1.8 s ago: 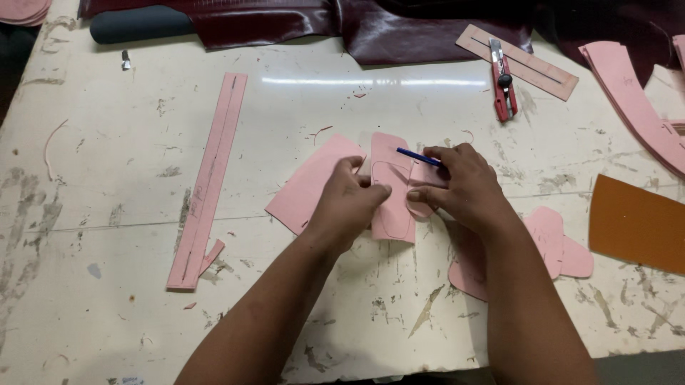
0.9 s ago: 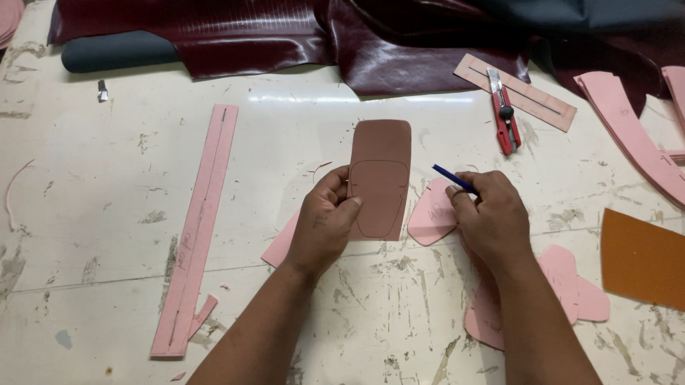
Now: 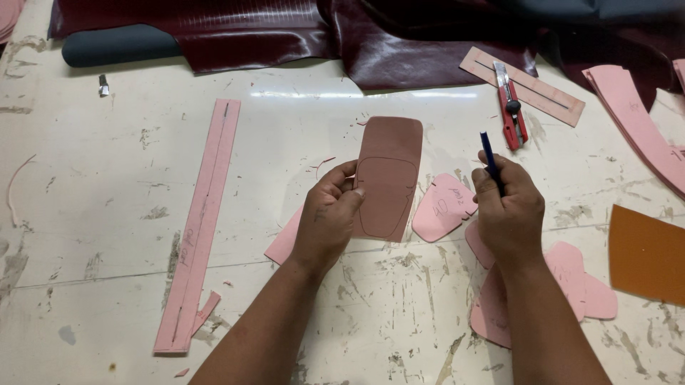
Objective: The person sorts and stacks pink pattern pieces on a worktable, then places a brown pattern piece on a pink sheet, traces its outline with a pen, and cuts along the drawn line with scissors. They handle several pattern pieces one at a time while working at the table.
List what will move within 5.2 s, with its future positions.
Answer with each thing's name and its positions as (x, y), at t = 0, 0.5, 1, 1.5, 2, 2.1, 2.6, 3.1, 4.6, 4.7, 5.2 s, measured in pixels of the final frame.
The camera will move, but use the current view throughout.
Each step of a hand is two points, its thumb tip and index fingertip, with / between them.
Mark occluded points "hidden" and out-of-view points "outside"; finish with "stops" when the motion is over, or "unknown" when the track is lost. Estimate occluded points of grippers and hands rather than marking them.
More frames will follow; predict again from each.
pink card with traced outline: (387, 179) (380, 174) (377, 163) (427, 262) (413, 217) (413, 218) (412, 217) (412, 217) (398, 223) (399, 223) (409, 259)
blue pen: (493, 167) (484, 168) (457, 182) (470, 191) (471, 184) (470, 185) (467, 184) (466, 184) (460, 182) stops
left hand: (361, 187)/(370, 164) (352, 192)/(363, 162) (352, 189)/(360, 161) (366, 179)/(427, 218) (391, 201)/(407, 183) (392, 202)/(408, 185) (392, 202)/(407, 182) (393, 202)/(407, 184) (380, 200)/(389, 179) (376, 205)/(377, 162) (388, 218)/(396, 196)
right hand: (480, 173)/(481, 159) (472, 176)/(472, 162) (443, 190)/(444, 175) (455, 197)/(446, 181) (451, 196)/(451, 184) (449, 196)/(453, 188) (448, 193)/(450, 185) (448, 194)/(449, 186) (459, 192)/(470, 179) stops

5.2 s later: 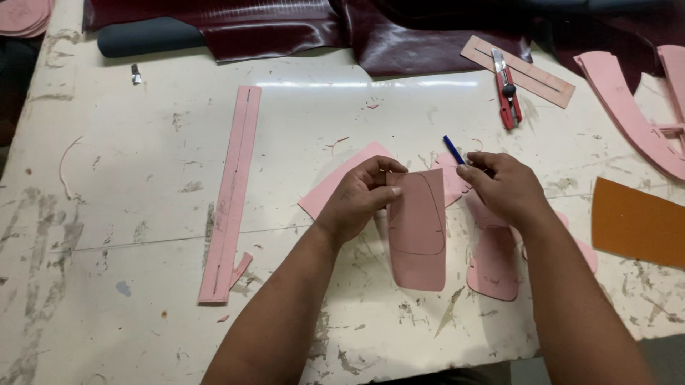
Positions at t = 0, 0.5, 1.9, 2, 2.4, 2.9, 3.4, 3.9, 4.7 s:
pink card with traced outline: (416, 228) (412, 243) (396, 154) (399, 161) (377, 174) (402, 190) stops
blue pen: (461, 161) (475, 175) (475, 175) (475, 175) (475, 175) (496, 139) (443, 203) (438, 212) (447, 206)
red-handled scissors: hidden outside outside outside (568, 206) (575, 211) stops
left hand: (398, 191)/(404, 173) (403, 198)/(401, 182) (361, 173)/(359, 156) (358, 169)/(355, 154) (357, 189)/(351, 160) (371, 199)/(367, 184) (371, 201)/(367, 188) stops
right hand: (463, 168)/(471, 159) outside unknown

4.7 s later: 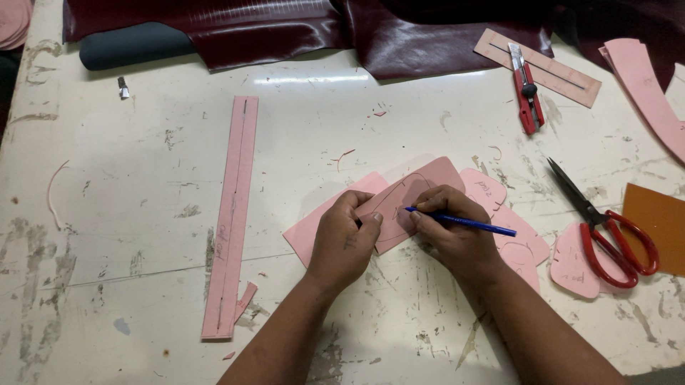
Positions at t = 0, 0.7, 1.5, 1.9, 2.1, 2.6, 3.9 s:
pink card with traced outline: (409, 203) (408, 203) (391, 155) (440, 221) stops
blue pen: (461, 221) (461, 218) (476, 189) (590, 183) (510, 236) (480, 240) (528, 228)
left hand: (377, 216)/(374, 202) (378, 215)/(376, 203) (368, 197)/(369, 176) (416, 241)/(427, 233) (419, 259)/(429, 248) (417, 265)/(424, 256) (414, 261)/(419, 254)
right hand: (417, 219)/(422, 213) (419, 215)/(425, 210) (470, 211)/(487, 196) (533, 206)/(531, 195) (469, 229)/(469, 218) (438, 236)/(441, 229) (478, 220)/(479, 215)

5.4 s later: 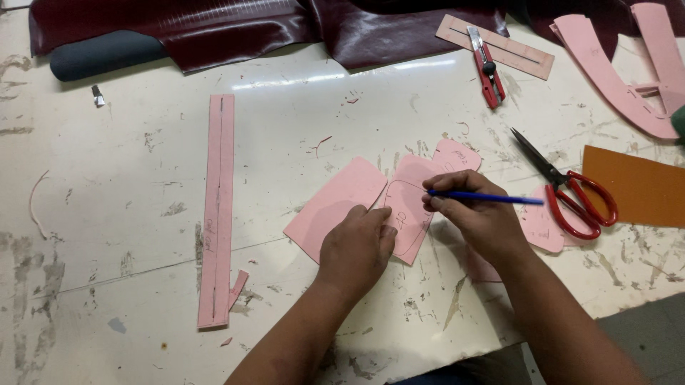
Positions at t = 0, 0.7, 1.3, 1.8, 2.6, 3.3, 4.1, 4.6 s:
pink card with traced outline: (407, 209) (406, 217) (417, 229) (422, 231) stops
blue pen: (484, 197) (463, 210) (462, 186) (464, 217) (457, 228) stops
left hand: (391, 232)/(388, 214) (396, 240)/(389, 228) (430, 290)/(442, 263) (383, 237)/(381, 210) stops
right hand: (442, 199)/(440, 187) (427, 211)/(422, 204) (423, 202)/(419, 192) (424, 231)/(420, 223) (422, 238)/(419, 231) (422, 238)/(417, 229) (424, 235)/(420, 226) (423, 233)/(420, 223)

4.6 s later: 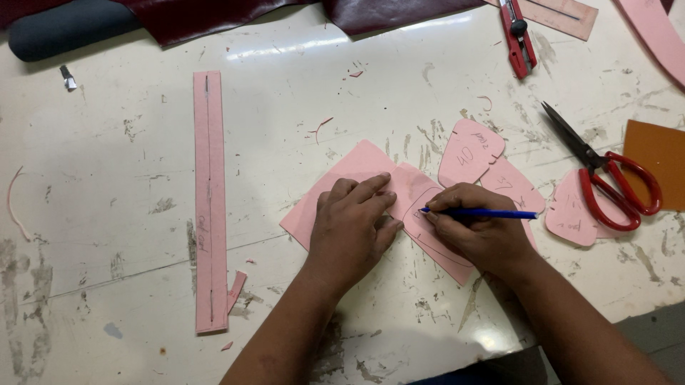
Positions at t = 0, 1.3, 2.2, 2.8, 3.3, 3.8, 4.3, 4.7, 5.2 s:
blue pen: (478, 213) (477, 214) (474, 212) (476, 211) (477, 207) (478, 208) (478, 205) (476, 205) (497, 243)
right hand: (435, 220)/(432, 210) (436, 219)/(434, 210) (437, 215)/(434, 208) (437, 216)/(436, 210) (437, 211)/(437, 205) (439, 212)/(440, 207) (439, 209)/(440, 203) (440, 210)/(441, 203) (460, 200)/(466, 177)

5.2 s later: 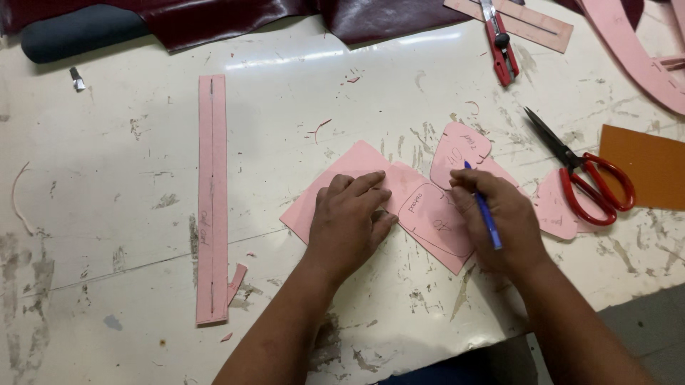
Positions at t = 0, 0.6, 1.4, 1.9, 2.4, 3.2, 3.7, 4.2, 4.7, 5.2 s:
pink card with traced outline: (430, 217) (436, 198) (435, 214) (421, 205) (376, 209) (377, 222) (412, 268) (419, 287) (437, 329) (419, 246)
blue pen: (483, 205) (529, 267) (530, 319) (491, 194) (476, 238) stops
red-handled scissors: (577, 165) (577, 165) (577, 165) (577, 165) (579, 162) (519, 295) (493, 314) (494, 318) (513, 333) (520, 319)
left hand: (390, 222)/(386, 196) (407, 212)/(367, 148) (416, 241)/(416, 188) (392, 208)/(402, 175) (359, 192)/(404, 171) (328, 186)/(408, 187) (372, 219)/(446, 251) (396, 263)/(429, 256) (424, 305)/(445, 291) (404, 249)/(413, 246)
right hand: (453, 199)/(458, 178) (464, 203)/(478, 181) (464, 230)/(458, 204) (469, 199)/(481, 206) (563, 180)/(593, 167) (524, 306)/(476, 277) (475, 336)/(460, 288) (471, 335)/(482, 331) (478, 339)/(482, 332) (490, 331)/(475, 304)

